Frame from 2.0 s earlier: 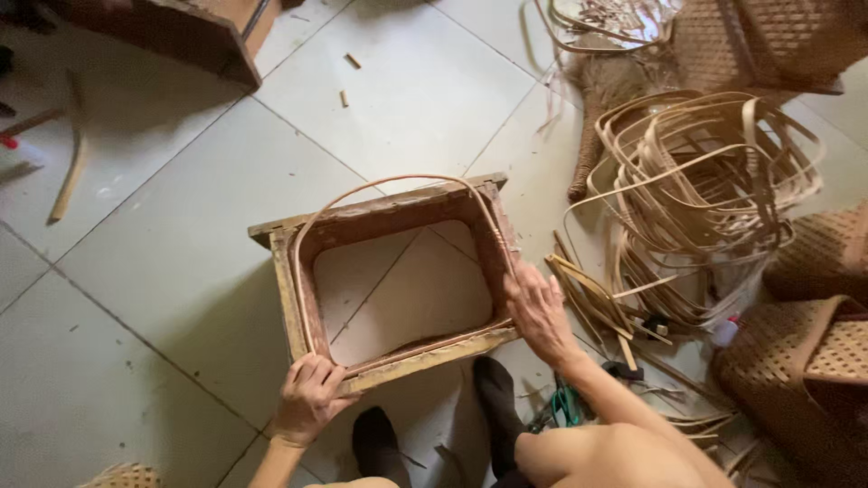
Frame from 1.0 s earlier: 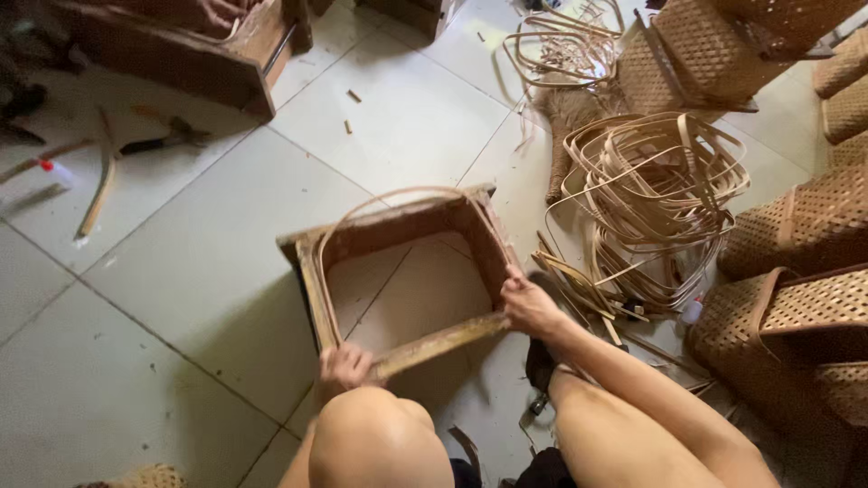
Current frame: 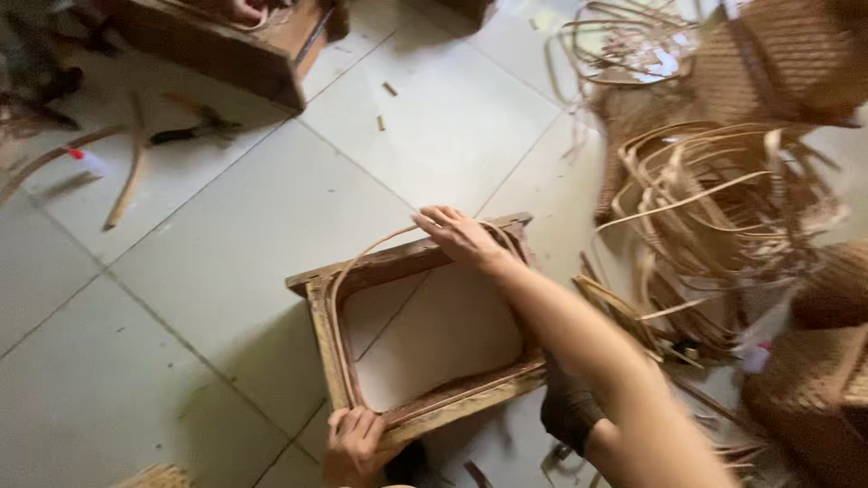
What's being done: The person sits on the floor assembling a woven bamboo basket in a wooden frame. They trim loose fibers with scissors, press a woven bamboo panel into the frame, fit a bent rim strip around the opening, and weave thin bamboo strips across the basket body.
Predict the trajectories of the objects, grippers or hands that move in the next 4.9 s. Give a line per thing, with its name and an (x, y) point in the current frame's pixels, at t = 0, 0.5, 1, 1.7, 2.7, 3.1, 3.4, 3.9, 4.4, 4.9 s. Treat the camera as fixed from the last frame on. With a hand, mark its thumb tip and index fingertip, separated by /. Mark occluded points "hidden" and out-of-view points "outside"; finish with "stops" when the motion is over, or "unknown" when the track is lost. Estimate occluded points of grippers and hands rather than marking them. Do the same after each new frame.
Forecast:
bent bamboo rim hoop: (404, 229) (404, 251) (402, 272) (429, 275) (446, 253) (404, 257) (404, 277) (401, 277) (409, 278) (413, 265)
left hand: (404, 440)/(381, 415) (325, 306)/(310, 304) (333, 301)/(317, 307) (424, 282)/(412, 281) (436, 263)/(432, 259) (344, 292)/(325, 277) (330, 301)/(313, 296) (332, 298)/(306, 302) (378, 471)/(365, 431) (376, 455)/(362, 420)
right hand: (437, 237)/(414, 217) (434, 254)/(404, 238) (442, 281)/(409, 264) (481, 253)/(463, 231) (611, 303)/(587, 274) (440, 268)/(412, 251) (439, 280)/(411, 269) (433, 280)/(409, 271) (419, 276)/(411, 246) (431, 269)/(417, 228)

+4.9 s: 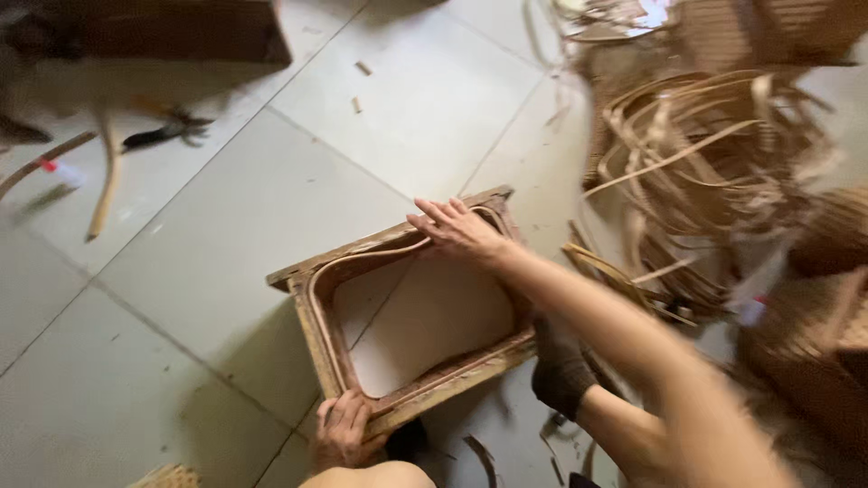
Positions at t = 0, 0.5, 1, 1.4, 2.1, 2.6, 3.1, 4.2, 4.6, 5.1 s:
bent bamboo rim hoop: (404, 248) (402, 257) (431, 230) (421, 241) (422, 239) (407, 250) (404, 249) (405, 232) (400, 204) (422, 215)
woven bamboo panel band: (165, 479) (165, 479) (165, 479) (165, 479) (165, 479) (165, 479) (165, 479) (165, 479) (165, 479) outside
left hand: (385, 435)/(368, 404) (405, 302)/(397, 274) (406, 268)/(400, 258) (425, 268)/(398, 241) (434, 266)/(403, 251) (436, 311)/(415, 276) (453, 397)/(448, 390) (490, 395)/(493, 386) (448, 358)/(421, 329) outside
right hand: (423, 251)/(404, 211) (545, 346)/(527, 323) (488, 272)/(502, 229) (457, 412)/(446, 393) (439, 415)/(436, 409) (469, 398)/(451, 385) (542, 365)/(556, 356) (446, 217)/(437, 225) (472, 202)/(461, 188) (516, 213)/(509, 181)

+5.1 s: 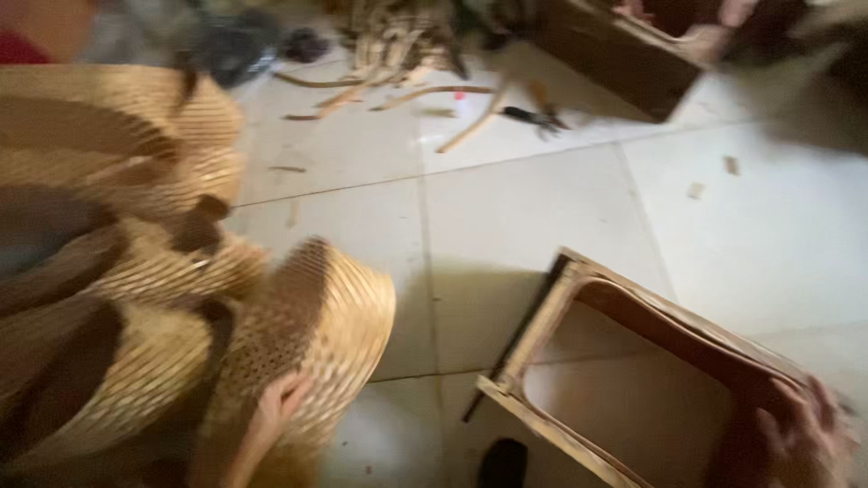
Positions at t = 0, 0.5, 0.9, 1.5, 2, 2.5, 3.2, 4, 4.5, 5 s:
woven bamboo panel band: (309, 352) (753, 309) (665, 356) (625, 419) (570, 345) (623, 405) (603, 388) (592, 377) (612, 397) (603, 395)
left hand: (304, 384)/(303, 376) (564, 429)/(582, 425) (559, 430)/(563, 434) (602, 380)/(623, 377) (396, 232)/(399, 196) (491, 340)/(499, 295) (516, 324)/(512, 303) (566, 384)/(585, 367) (567, 382)/(579, 379) (580, 384)/(582, 383)
right hand: (754, 412)/(779, 376) outside (699, 404)/(691, 378) (654, 451)/(649, 417) (611, 375)/(586, 352) (648, 425)/(622, 395) (606, 409)/(603, 404) (582, 393)/(583, 391) outside (671, 477)/(677, 462)

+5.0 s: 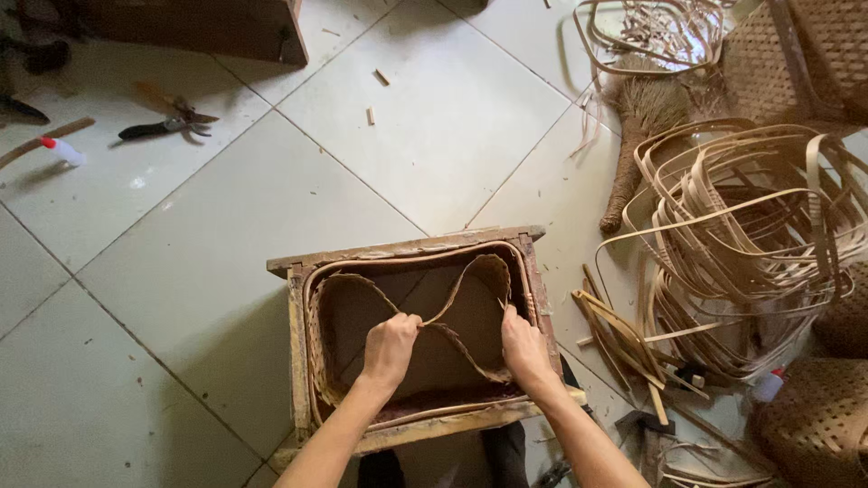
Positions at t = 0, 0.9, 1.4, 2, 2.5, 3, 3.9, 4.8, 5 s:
woven bamboo panel band: (431, 324) (408, 296) (405, 295) (426, 394) (451, 382) (435, 381) (454, 377) (430, 371) (427, 375)
left hand: (416, 326)/(417, 324) (328, 288)/(309, 242) (320, 291)/(313, 257) (366, 454)/(354, 394) (422, 427)/(427, 404) (424, 432)/(434, 396) (421, 396)/(440, 382) (438, 301)/(419, 237) (441, 293)/(421, 237)
right hand: (515, 331)/(511, 317) (415, 305)/(409, 292) (424, 302)/(413, 291) (487, 339)/(475, 310) (488, 426)/(483, 396) (456, 421)/(448, 409) (545, 426)/(530, 392) (443, 295)/(436, 265) (434, 300)/(431, 259)

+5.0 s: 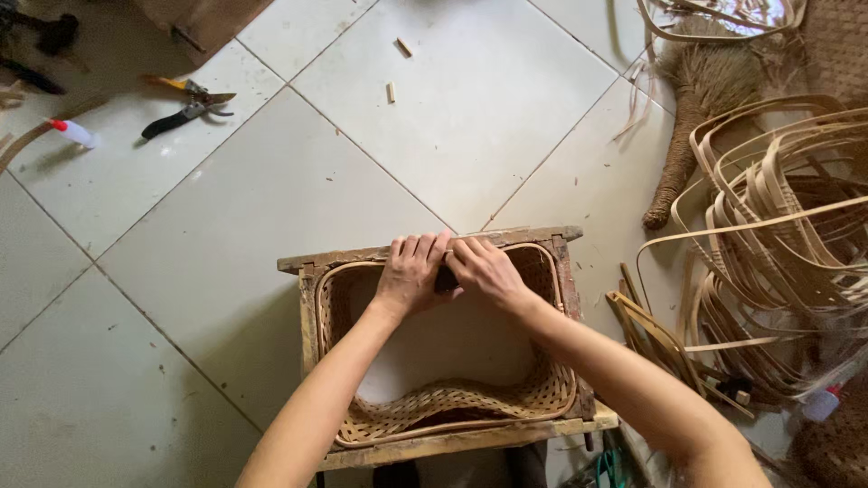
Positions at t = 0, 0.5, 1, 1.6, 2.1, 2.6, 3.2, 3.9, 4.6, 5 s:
woven bamboo panel band: (445, 400) (452, 400) (444, 396) (447, 389) (397, 411) (501, 415) stops
long thin bamboo strip: (746, 228) (746, 228) (746, 228) (746, 228) (746, 228) (755, 223) (848, 294) (448, 252) (439, 260) (435, 268)
left hand: (462, 286)/(443, 227) (451, 272)/(431, 245) (452, 276)/(446, 235) (447, 271)/(442, 239) (452, 465)/(463, 419) (427, 427)/(430, 406) (445, 405)/(446, 367) (472, 396)/(487, 393) (476, 402)/(483, 396) (465, 370)/(457, 383)
right hand: (455, 292)/(453, 249) (452, 263)/(449, 251) (429, 333)/(432, 325) (421, 251)/(417, 236) (430, 416)/(419, 402) (616, 260)/(617, 245) (664, 305)/(666, 290) (575, 268)/(572, 242) (498, 249)/(511, 243) (542, 265)/(539, 264)

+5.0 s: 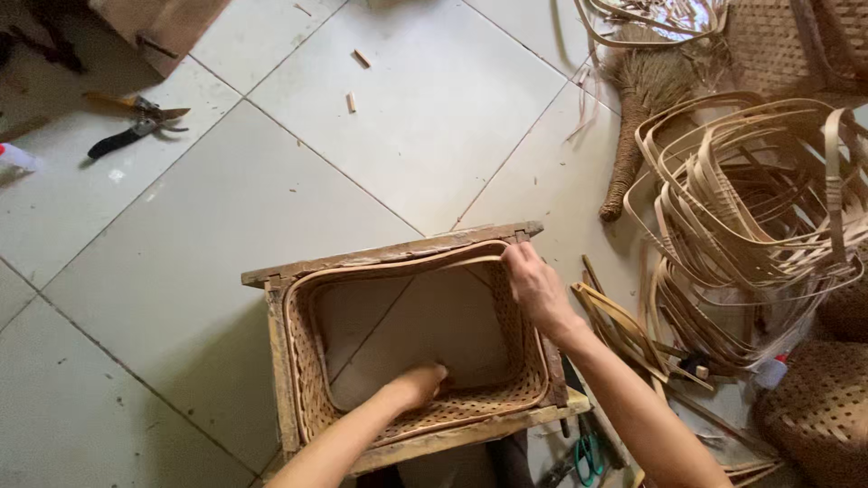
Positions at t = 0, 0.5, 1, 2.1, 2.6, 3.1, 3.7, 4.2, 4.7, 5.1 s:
long thin bamboo strip: (407, 272) (411, 272) (415, 279) (402, 394) (419, 385) (444, 405) (463, 421) (459, 420) (468, 415) (451, 419)
left hand: (445, 373)/(438, 388) (386, 289)/(391, 278) (391, 291)/(394, 293) (361, 406)/(362, 390) (385, 385)/(392, 388) (447, 433)/(447, 416) (443, 436)/(445, 422) (442, 429)/(446, 419) (459, 424)/(461, 412) (418, 469)/(425, 426)
right hand: (511, 262)/(508, 261) (525, 308)/(506, 281) (506, 320)/(500, 292) (440, 383)/(432, 370) (443, 380)/(436, 373) (459, 400)/(445, 389) (486, 429)/(476, 416) (466, 427)/(469, 416) (484, 421)/(481, 408) (471, 430)/(469, 419)

